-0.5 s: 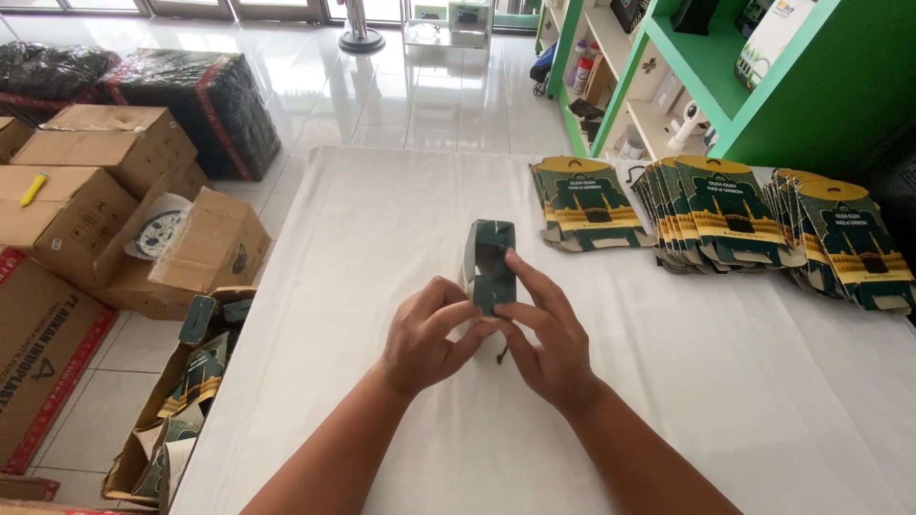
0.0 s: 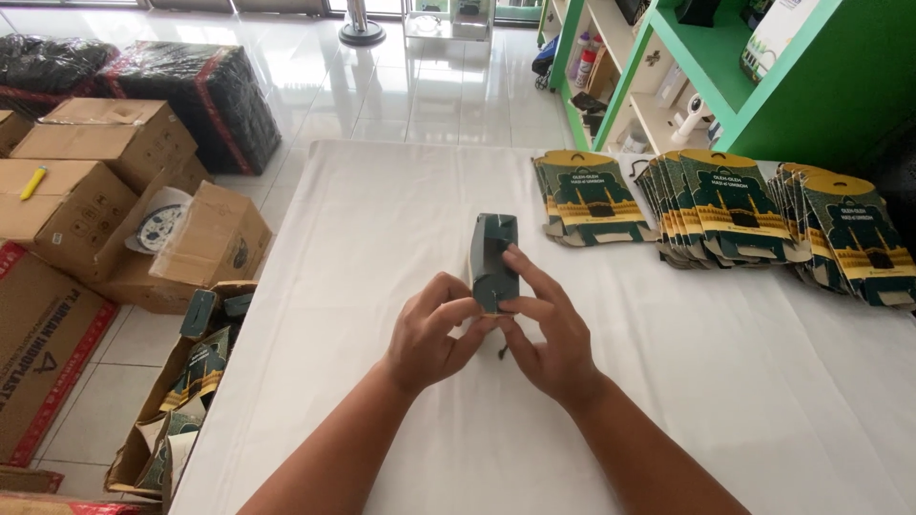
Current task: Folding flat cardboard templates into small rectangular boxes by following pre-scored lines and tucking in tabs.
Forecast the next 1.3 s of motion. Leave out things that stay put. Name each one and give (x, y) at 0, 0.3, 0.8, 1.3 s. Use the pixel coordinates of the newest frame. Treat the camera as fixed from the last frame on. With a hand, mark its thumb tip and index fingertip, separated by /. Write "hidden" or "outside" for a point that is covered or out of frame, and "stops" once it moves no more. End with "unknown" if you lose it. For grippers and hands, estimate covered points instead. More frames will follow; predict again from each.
left hand: (491, 316)/(484, 307) (489, 299)/(459, 276) (471, 286)/(461, 264) (488, 299)/(477, 292)
right hand: (497, 317)/(498, 306) (493, 358)/(466, 308) (528, 293)/(526, 269) (501, 294)/(505, 290)

